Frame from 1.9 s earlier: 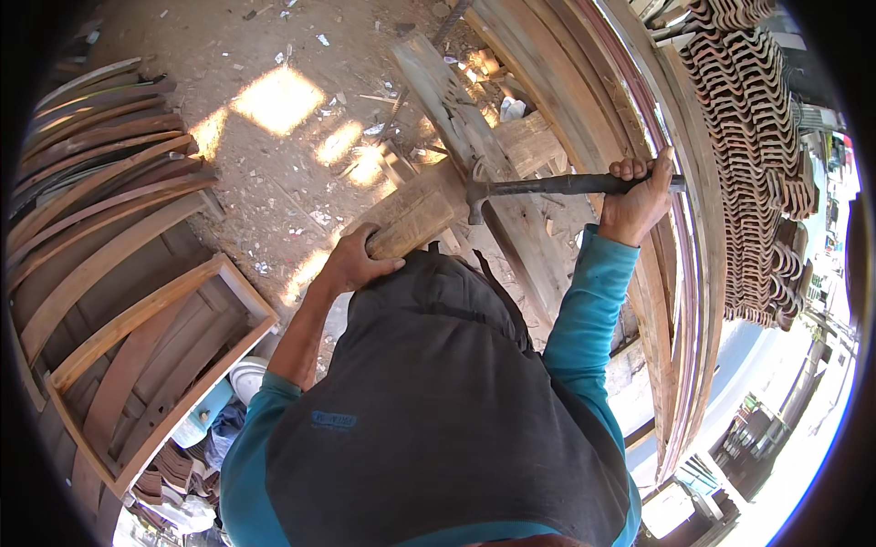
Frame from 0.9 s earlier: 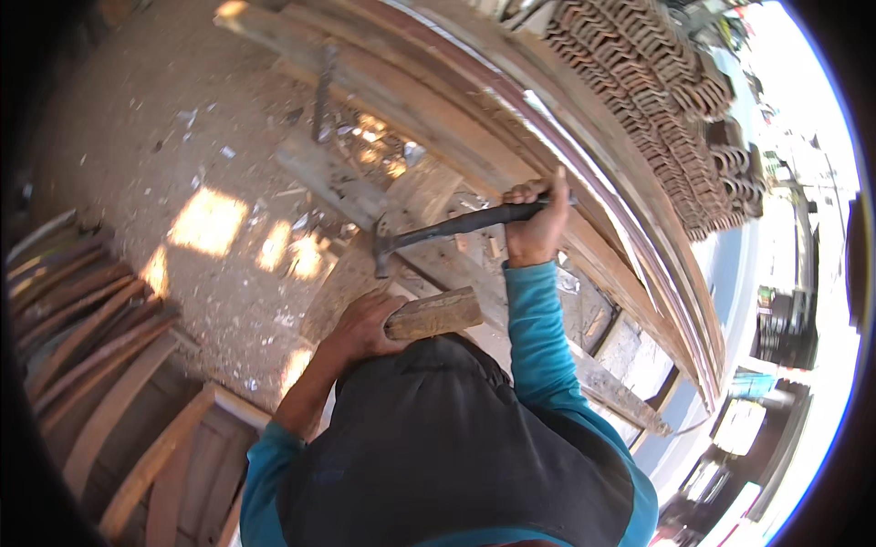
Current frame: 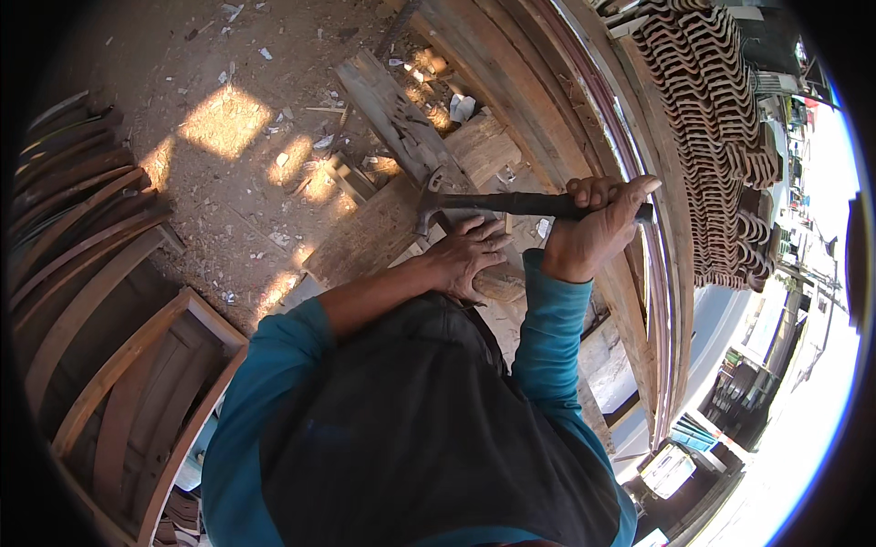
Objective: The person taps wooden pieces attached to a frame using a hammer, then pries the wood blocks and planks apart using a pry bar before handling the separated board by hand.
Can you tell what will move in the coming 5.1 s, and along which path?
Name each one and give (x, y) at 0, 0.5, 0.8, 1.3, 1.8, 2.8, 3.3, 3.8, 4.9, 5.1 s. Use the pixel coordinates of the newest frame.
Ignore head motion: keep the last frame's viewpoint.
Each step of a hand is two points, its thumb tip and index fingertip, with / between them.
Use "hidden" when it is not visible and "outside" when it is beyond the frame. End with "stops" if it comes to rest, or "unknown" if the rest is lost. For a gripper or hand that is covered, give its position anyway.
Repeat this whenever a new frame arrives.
claw hammer with dark handle: (520, 204) (550, 191) (561, 187) (421, 105) (565, 220) (624, 302) (487, 142) (507, 196) (520, 210) (520, 220)
short wooden block: (501, 280) (501, 280) (501, 280) (501, 280) (501, 280) (448, 198) (462, 199) (460, 205) (470, 195) (471, 192)
left hand: (480, 301)/(505, 258) (478, 292)/(494, 254) (465, 294)/(477, 255) (482, 274)/(492, 252) (479, 293)/(495, 251) (443, 239)/(409, 202) (454, 243)/(424, 203) (451, 235)/(422, 202) (449, 239)/(419, 211) (451, 239)/(421, 209)
right hand: (659, 187)/(621, 191) (635, 145)/(594, 161) (610, 143)/(582, 169) (412, 73)/(424, 95) (632, 118)/(600, 149) (728, 283)/(689, 279) outside (521, 45)/(505, 79) (641, 127)/(577, 141) (647, 124)/(575, 133)

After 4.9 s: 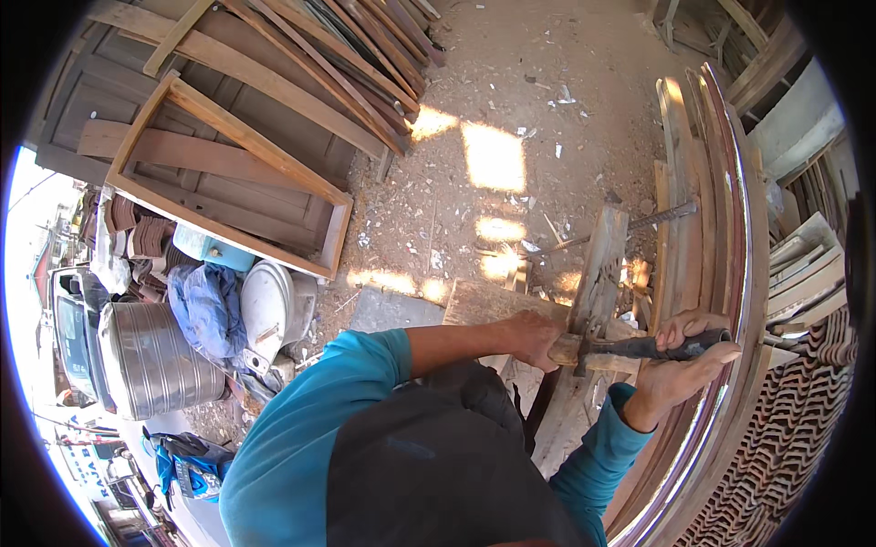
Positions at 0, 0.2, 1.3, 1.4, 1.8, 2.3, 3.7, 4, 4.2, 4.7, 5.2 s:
claw hammer with dark handle: (637, 347) (634, 346) (638, 293) (632, 334) (612, 401) (585, 490) (650, 411) (677, 300) (682, 273) (682, 288) (641, 426)
short wooden block: (591, 356) (594, 355) (577, 342) (577, 343) (575, 351) (568, 376) (610, 323) (597, 320) (598, 320) (600, 319) (609, 311)
left hand: (549, 368)/(552, 335) (551, 369)/(554, 336) (549, 355)/(559, 322) (551, 359)/(557, 322) (553, 357)/(558, 320) (576, 370)/(560, 341) (578, 344)/(579, 300) (581, 341)/(580, 300) (582, 345)/(579, 309) (583, 342)/(578, 308) (578, 328)/(576, 287)
right hand: (731, 343)/(694, 334) (736, 338)/(697, 327) (674, 198)/(670, 237) (682, 287)/(669, 317) (655, 445)/(635, 450) outside (728, 440)/(700, 456) (751, 224)/(742, 260) (739, 177)/(733, 191) (741, 191)/(727, 220) (709, 438)/(682, 455)

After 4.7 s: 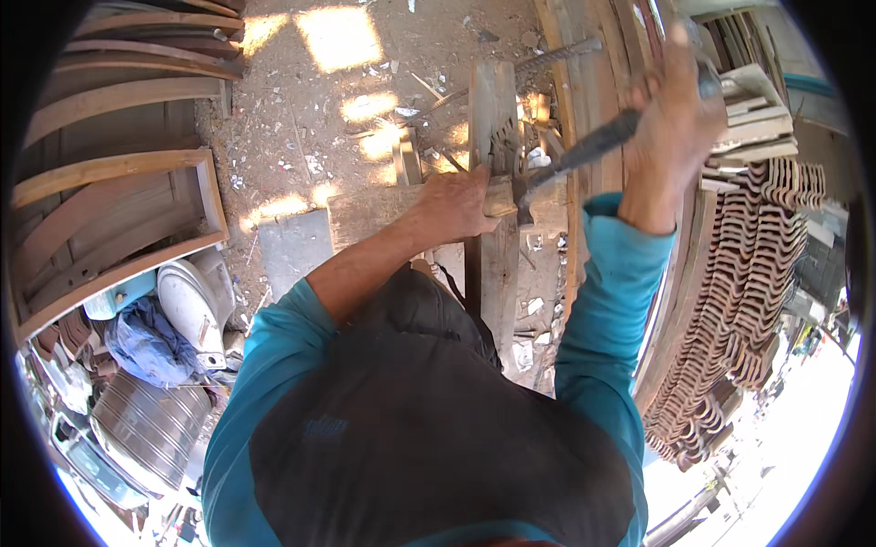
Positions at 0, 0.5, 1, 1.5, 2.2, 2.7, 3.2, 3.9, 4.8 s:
claw hammer with dark handle: (597, 142) (572, 284) (673, 288) (673, 274) (643, 288) stops
ribbed steel pry bar: (528, 63) (528, 63) (528, 63) (528, 63) (528, 63) (492, 69) (465, 40) (295, 130) (313, 423)
left hand: (490, 224)/(471, 185) (479, 208)/(460, 161) (469, 215)/(441, 170) (481, 232)/(454, 184) (502, 65)/(487, 45) (534, 49)/(531, 37) (486, 5)/outside (227, 75)/(232, 99) (253, 500)/(265, 464)
right hand: (679, 33)/(657, 67) (672, 334)/(646, 348) (688, 414)/(688, 395) (676, 350)/(670, 339) (503, 262)/(515, 264) (496, 254)/(499, 262) (497, 261)/(503, 266) (505, 247)/(506, 253) (310, 366)/(334, 333)

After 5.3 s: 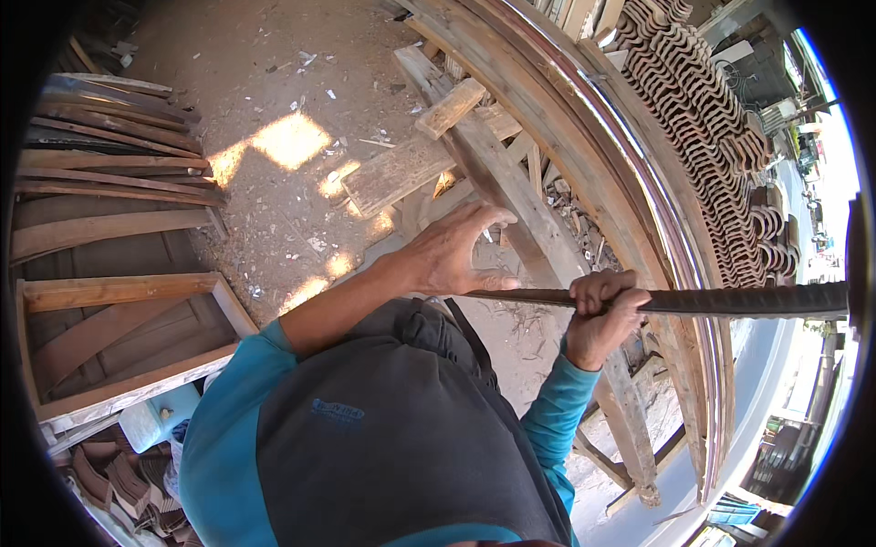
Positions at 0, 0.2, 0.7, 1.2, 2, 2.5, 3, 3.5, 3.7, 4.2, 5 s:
short wooden block: (450, 108) (450, 108) (450, 108) (459, 103) (457, 99) (466, 100) (445, 103) (458, 102) (452, 102) (453, 100) (472, 86)
ribbed steel pry bar: (657, 301) (616, 366) (628, 284) (633, 187) (637, 89) (629, 149) (592, 185) (623, 130) (626, 92) (637, 114) (639, 155)
left hand: (511, 296)/(518, 222) (499, 324)/(515, 281) (533, 206)/(548, 150) (456, 130)/(432, 106) (446, 125)/(429, 98) (453, 124)/(438, 103) (431, 130)/(410, 110) (439, 128)/(425, 108) (436, 126)/(421, 104) (441, 126)/(426, 104) (484, 120)/(462, 81)
right hand: (646, 293)/(606, 296) (771, 457)/(734, 418) unknown

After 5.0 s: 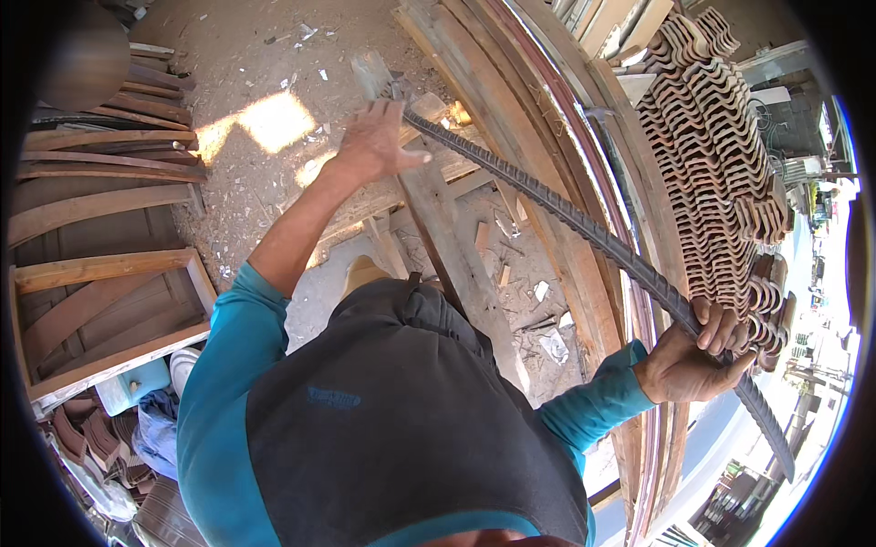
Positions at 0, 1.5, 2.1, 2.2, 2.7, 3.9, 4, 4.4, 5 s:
short wooden block: (418, 118) (405, 125) (410, 128) (407, 128) (413, 127) (395, 135) stops
ribbed steel pry bar: (609, 246) hidden (587, 119) (566, 187) (555, 216) (622, 296) (643, 328) (661, 302) (616, 368)
left hand: (426, 163)/(409, 108) (427, 130)/(387, 95) (396, 158)/(379, 131) (392, 160)/(374, 132) (390, 159)/(376, 126) (719, 429)/(744, 387) (723, 403)/(722, 376) (737, 382)/(729, 361) (671, 400)/(663, 404)

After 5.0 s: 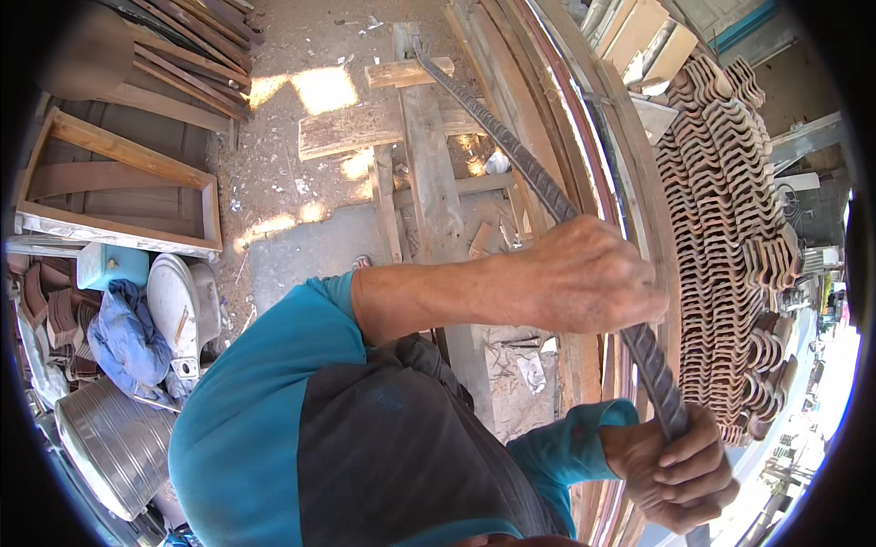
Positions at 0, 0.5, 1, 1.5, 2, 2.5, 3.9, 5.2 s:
short wooden block: (409, 71) (409, 71) (409, 71) (409, 71) (409, 71) (409, 71) (409, 71) (437, 85)
ribbed steel pry bar: (561, 208) (539, 209) (527, 220) (553, 226) (515, 225) (504, 219) (480, 204) (489, 139)
left hand: (649, 300)/(638, 302) (599, 317)/(590, 312) (597, 311)/(586, 307) (591, 321)/(588, 315) (569, 339)/(570, 333) (561, 356)/(560, 350) (499, 293)/(498, 283) (415, 101)/(405, 94)
right hand: (714, 512)/(681, 499) (646, 527)/(645, 499) (643, 489)/(621, 481) (587, 473)/(627, 456) (582, 398)/(599, 437) (565, 406)/(579, 441) (496, 337)/(518, 362) (502, 192)/(532, 181)

